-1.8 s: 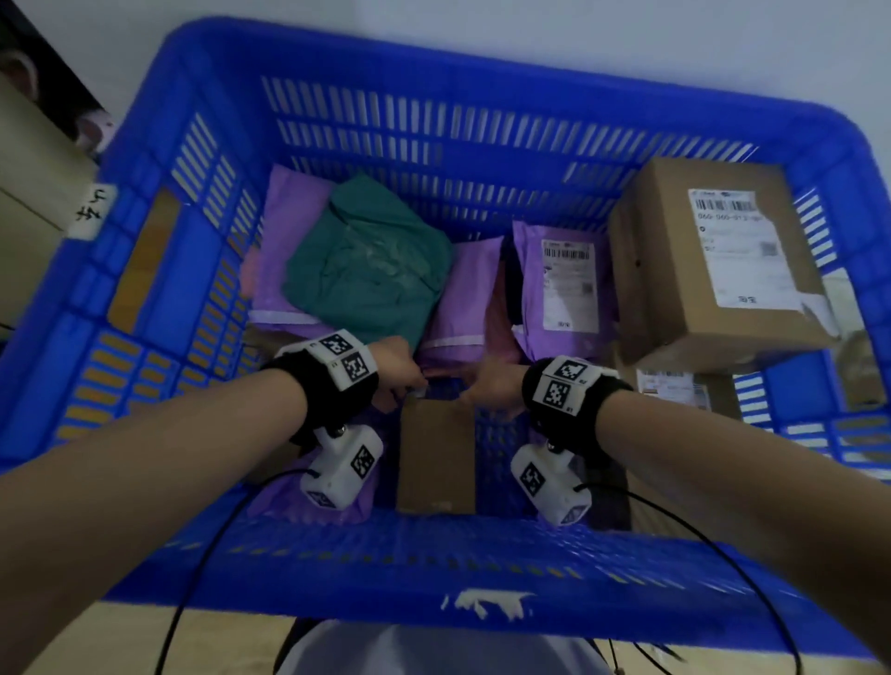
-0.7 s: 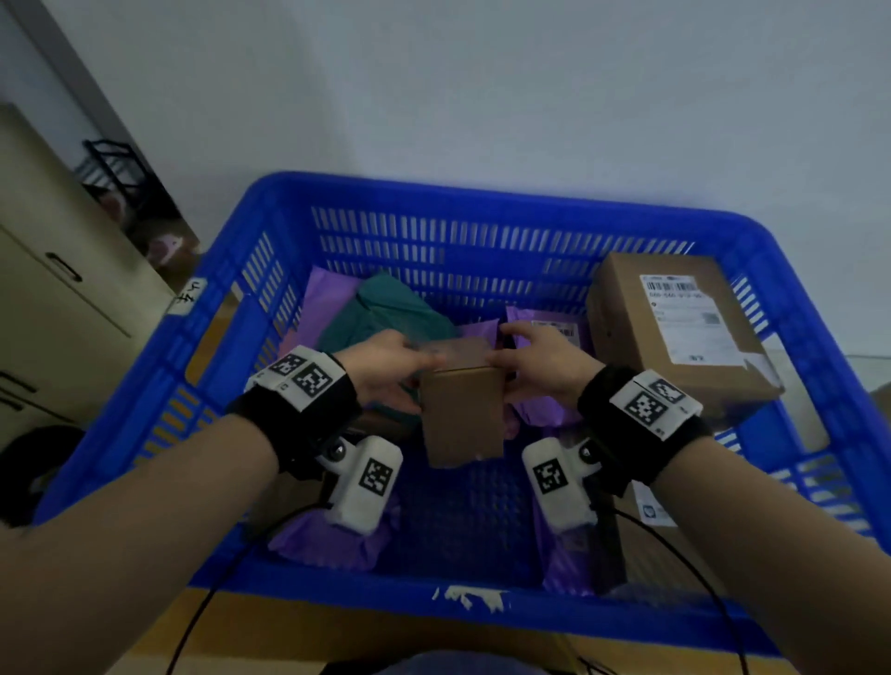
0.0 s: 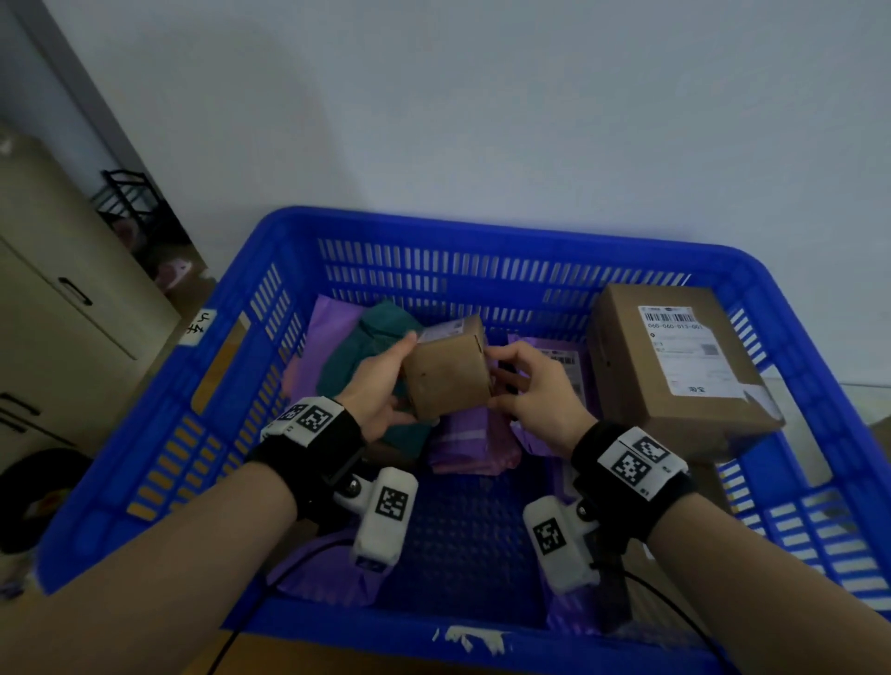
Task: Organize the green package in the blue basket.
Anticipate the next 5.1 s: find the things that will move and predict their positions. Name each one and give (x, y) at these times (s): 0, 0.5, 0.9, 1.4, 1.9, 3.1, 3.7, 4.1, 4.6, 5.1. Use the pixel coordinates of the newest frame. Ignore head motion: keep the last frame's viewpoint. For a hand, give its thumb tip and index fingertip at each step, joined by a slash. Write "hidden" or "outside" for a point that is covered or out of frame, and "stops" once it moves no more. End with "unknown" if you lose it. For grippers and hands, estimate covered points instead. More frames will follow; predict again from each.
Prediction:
small brown cardboard box: (447, 370) (453, 384) (469, 452) (512, 478) (510, 522) (506, 544) stops
green mailer package: (368, 345) (368, 345) (368, 345) (368, 345) (368, 345) (369, 340) (355, 350) (362, 313) (403, 317) (405, 328)
left hand: (419, 332)/(428, 350) (439, 371)/(444, 346) (459, 423)/(488, 357) (480, 472)/(485, 479) (483, 520)/(487, 516) (349, 343)/(353, 331) (333, 362)/(326, 350) (325, 332)/(319, 323) (366, 288)/(380, 327) (387, 326)/(386, 301)
right hand: (490, 404)/(487, 362) (499, 355)/(508, 303) (492, 454)/(469, 382) (536, 482)/(512, 466) (533, 526)/(527, 525) (416, 401)/(424, 397) (424, 399)/(432, 387) (436, 357)/(447, 342) (492, 360)/(487, 348) (487, 332)/(472, 304)

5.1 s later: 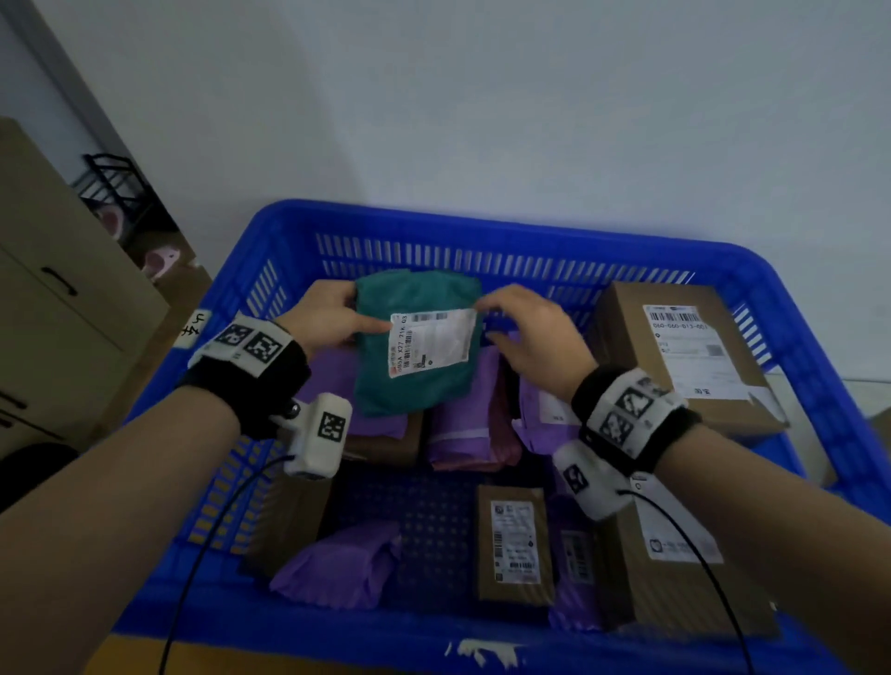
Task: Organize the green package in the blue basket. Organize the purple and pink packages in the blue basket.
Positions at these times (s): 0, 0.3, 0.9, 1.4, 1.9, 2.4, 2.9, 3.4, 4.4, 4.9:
green mailer package: (418, 340) (434, 335) (480, 348) (511, 468) (525, 529) (515, 546) stops
small purple mailer package: (340, 565) (340, 565) (340, 565) (340, 565) (340, 565) (340, 565) (334, 565) (355, 551) (369, 494) (396, 411)
left hand: (390, 327)/(388, 299) (411, 313)/(422, 284) (419, 347)/(419, 329) (451, 446)/(447, 410) (459, 496)/(462, 480) (413, 487)/(414, 466) (317, 549)/(310, 545) (318, 541)/(334, 532) (359, 501)/(363, 452) (383, 368)/(364, 357)
right hand: (493, 332)/(478, 304) (482, 321)/(474, 296) (532, 357)/(539, 326) (562, 467)/(557, 389) (577, 518)/(558, 463) (488, 476)/(481, 437) (376, 559)/(349, 536) (377, 501)/(374, 502) (387, 454)/(381, 441) (424, 363)/(426, 332)

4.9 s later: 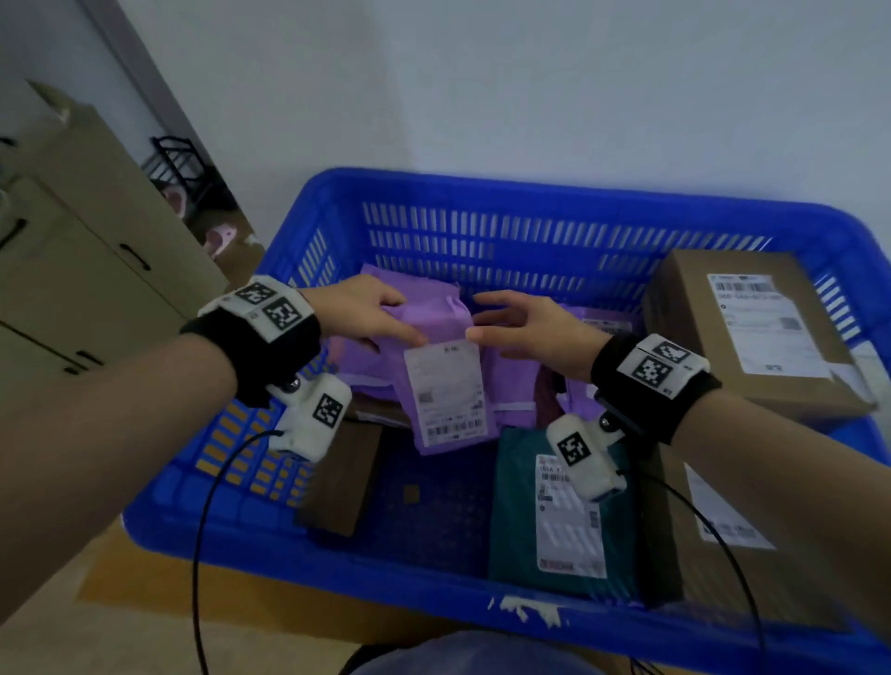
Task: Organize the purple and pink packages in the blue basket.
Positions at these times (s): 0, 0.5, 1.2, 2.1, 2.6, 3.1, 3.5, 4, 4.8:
green mailer package: (562, 512) (562, 512) (562, 512) (562, 512) (555, 500) (563, 501) (566, 495) (567, 491) (561, 497)
small purple mailer package: (441, 376) (452, 239) (490, 339) (441, 472) (444, 449) (440, 468) (462, 480) (481, 489) (475, 499)
left hand: (429, 335)/(410, 325) (395, 247)/(404, 250) (440, 305)/(437, 299) (431, 452)/(445, 434) (442, 439)/(459, 395) (440, 463)/(455, 422) (471, 459)/(467, 427) (481, 457)/(470, 460) (466, 480)/(458, 493)
right hand: (469, 331)/(471, 300) (522, 272)/(528, 266) (525, 274)/(520, 266) (503, 458)/(489, 421) (524, 506)/(481, 488) (533, 495)/(493, 498) (552, 486)/(504, 493) (560, 486)/(515, 485) (530, 512)/(487, 492)

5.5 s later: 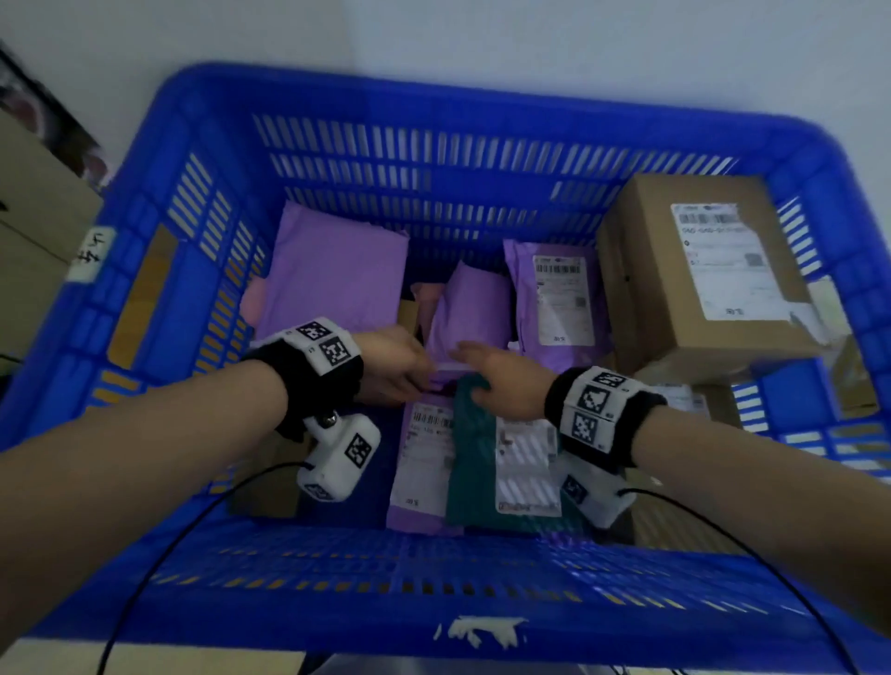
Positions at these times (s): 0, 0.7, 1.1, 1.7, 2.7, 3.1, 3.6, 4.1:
puffy purple mailer package: (469, 317) (475, 313) (472, 301) (460, 252) (466, 267) (432, 328) (456, 274) (477, 328)
left hand: (435, 370)/(435, 376) (456, 335)/(437, 327) (453, 312)/(450, 311) (405, 228)/(409, 203) (429, 269)/(418, 253) (432, 286)/(414, 294) (401, 273)/(342, 236) (447, 324)/(450, 309)
right hand: (474, 390)/(449, 345) (482, 340)/(501, 319) (488, 331)/(498, 300) (499, 283)/(493, 227) (517, 235)/(563, 189) (450, 271)/(432, 244) (495, 254)/(489, 221) (516, 327)/(535, 269)

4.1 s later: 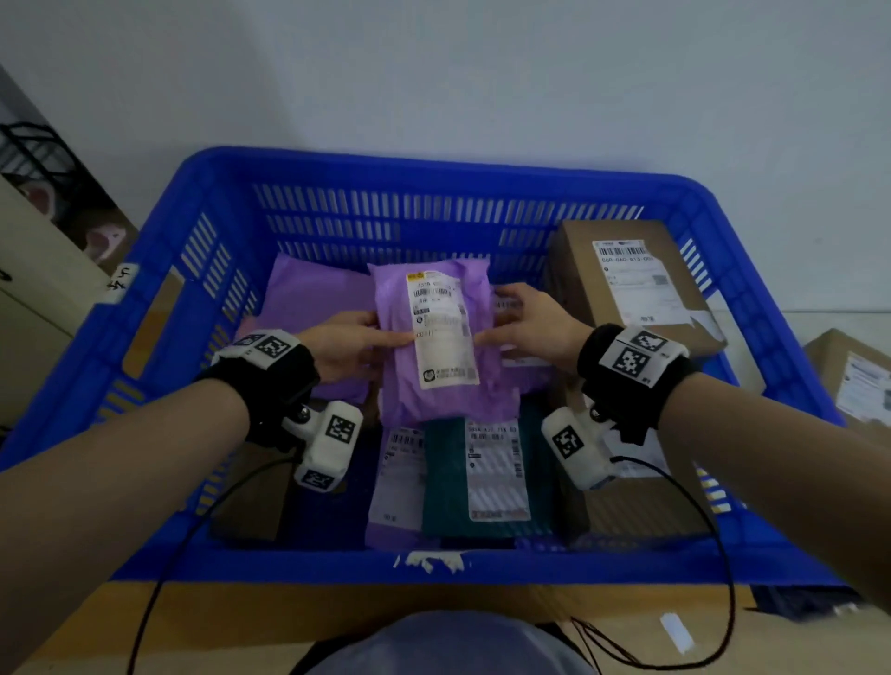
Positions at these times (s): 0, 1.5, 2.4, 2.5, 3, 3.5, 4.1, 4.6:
puffy purple mailer package: (439, 341) (496, 471) stops
pink mailer package: hidden (432, 357) (451, 325) (455, 326) (453, 309) (435, 267) (395, 288) (411, 260)
left hand: (414, 340)/(418, 330) (425, 389)/(419, 395) (448, 351)/(425, 332) (442, 352)/(426, 332) (424, 323)/(399, 317) (406, 306)/(403, 308) (364, 281)/(357, 264) (373, 255)/(343, 206)
right hand: (472, 340)/(488, 295) (447, 367)/(464, 357) (442, 333)/(451, 336) (448, 335)/(457, 336) (472, 308)/(471, 310) (455, 280)/(447, 276) (423, 273)/(405, 222) (435, 246)/(422, 209)

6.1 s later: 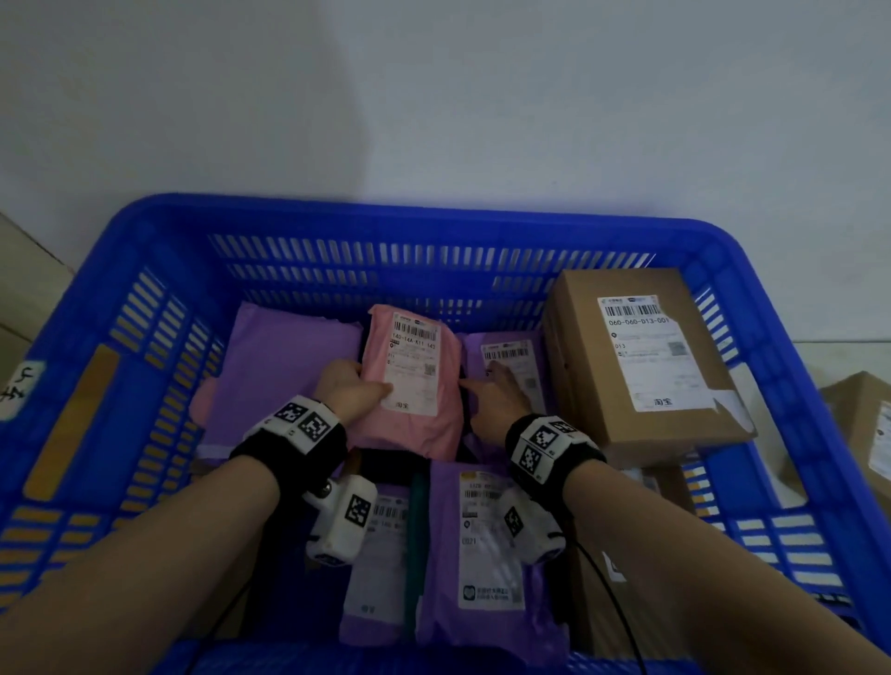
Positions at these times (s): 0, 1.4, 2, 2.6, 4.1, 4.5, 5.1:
pink mailer package: (409, 381) (432, 409) (411, 438) stops
large flat purple mailer package: (278, 376) (278, 376) (280, 396) (282, 390) (291, 442) (329, 400) (410, 378)
left hand: (388, 383)/(369, 375) (405, 426)/(400, 413) (255, 404)/(249, 365) (248, 390)/(244, 353) (285, 344)/(300, 336) (323, 309)/(330, 280) (359, 380)/(359, 358)
right hand: (472, 416)/(457, 383) (451, 460)/(462, 450) (342, 408)/(360, 380) (352, 386)/(359, 367) (382, 331)/(356, 297) (395, 323)/(372, 309) (470, 367)/(489, 338)

